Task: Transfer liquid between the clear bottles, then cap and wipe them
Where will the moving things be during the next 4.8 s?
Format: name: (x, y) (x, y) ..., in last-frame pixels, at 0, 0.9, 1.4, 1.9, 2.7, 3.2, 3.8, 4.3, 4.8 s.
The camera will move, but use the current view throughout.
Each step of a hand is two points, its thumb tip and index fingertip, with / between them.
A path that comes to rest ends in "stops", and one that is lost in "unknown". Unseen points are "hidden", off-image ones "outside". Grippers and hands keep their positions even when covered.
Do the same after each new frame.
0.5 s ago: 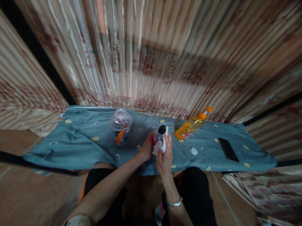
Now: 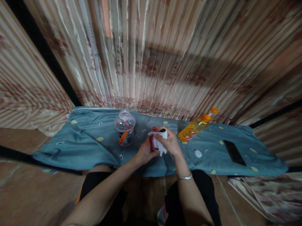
clear bottle with black cap and pink label: (157, 141) (158, 142) (156, 141) (154, 140) (149, 138) (151, 135) (150, 135) (150, 135) (172, 147)
white tissue: (160, 142) (158, 149) (161, 140) (159, 151) (151, 154) (153, 160) (156, 158) stops
left hand: (159, 153)/(156, 137) (156, 149)/(156, 138) (160, 153)/(155, 136) (156, 151)/(152, 136) (156, 147)/(149, 132) (155, 143)/(147, 130) (152, 141)/(146, 130) (154, 144)/(148, 129) (172, 161)/(168, 138)
right hand: (154, 135)/(155, 133) (158, 145)/(163, 135) (166, 127)/(154, 132) (162, 141)/(153, 142) (154, 135)/(147, 140) (154, 146)/(151, 152) (147, 146)/(153, 133) (147, 148)/(151, 135) (164, 153)/(168, 146)

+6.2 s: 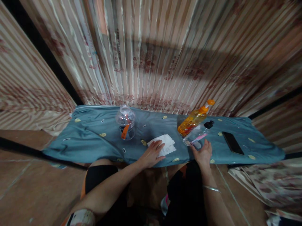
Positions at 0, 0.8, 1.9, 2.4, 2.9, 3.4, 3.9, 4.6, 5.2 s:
large clear bottle with orange label: (126, 124) (126, 124) (128, 123) (128, 123) (128, 124) (128, 123) (127, 123) (131, 122) (141, 126)
white tissue: (163, 144) (161, 147) (161, 147) (161, 147) (161, 147) (161, 147) (161, 147) (161, 145) (144, 115)
white bottle cap: (198, 145) (192, 150) (120, 109) (122, 109) (120, 112) (120, 111) (125, 110) (130, 108) (136, 107)
left hand: (165, 159)/(165, 145) (131, 143)/(130, 132) (134, 130)/(123, 117) (134, 130)/(124, 117) (134, 131)/(124, 118) (133, 130)/(124, 118) (134, 130)/(125, 119) (138, 130)/(128, 119) (146, 136)/(139, 121)
right hand: (191, 143)/(204, 139) (190, 150)/(192, 146) (131, 112)/(122, 109) (126, 113)/(131, 109) (127, 115)/(125, 111) (125, 116)/(125, 109) (123, 115)/(124, 110) (157, 149)/(157, 142) (147, 116)/(145, 112)

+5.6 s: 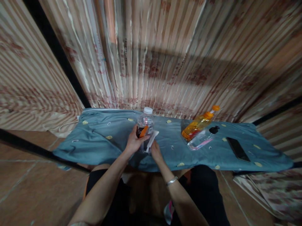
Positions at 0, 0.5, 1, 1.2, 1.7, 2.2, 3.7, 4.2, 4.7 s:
large clear bottle with orange label: (145, 127) (149, 131) (143, 129) (148, 135) (147, 133) (145, 132) (131, 126) (125, 125) (124, 125)
white tissue: (152, 140) (160, 126) (152, 126) (155, 121) (155, 128) hidden (159, 149) (149, 134) (177, 145)
white bottle cap: (148, 110) (154, 116) (140, 111) (148, 115) (149, 113) (143, 112) (129, 108) (125, 109) (124, 110)
left hand: (149, 135)/(143, 124) (150, 140)/(146, 127) (148, 135)/(142, 125) (151, 138)/(145, 128) (148, 134)/(142, 123) (149, 135)/(141, 123) (137, 131)/(124, 118) (132, 129)/(117, 116) (132, 131)/(117, 118)
right hand: (151, 136)/(147, 133) (160, 118)/(151, 120) (152, 130)/(152, 119) (154, 120)/(150, 114) (155, 130)/(155, 120) unknown

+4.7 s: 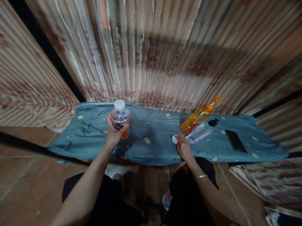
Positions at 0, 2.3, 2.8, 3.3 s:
white tissue: (175, 139) (133, 155) (173, 133) (147, 152)
right hand: (178, 142)/(173, 136) (130, 162)/(123, 156) (176, 136)/(172, 130) (150, 154)/(143, 148)

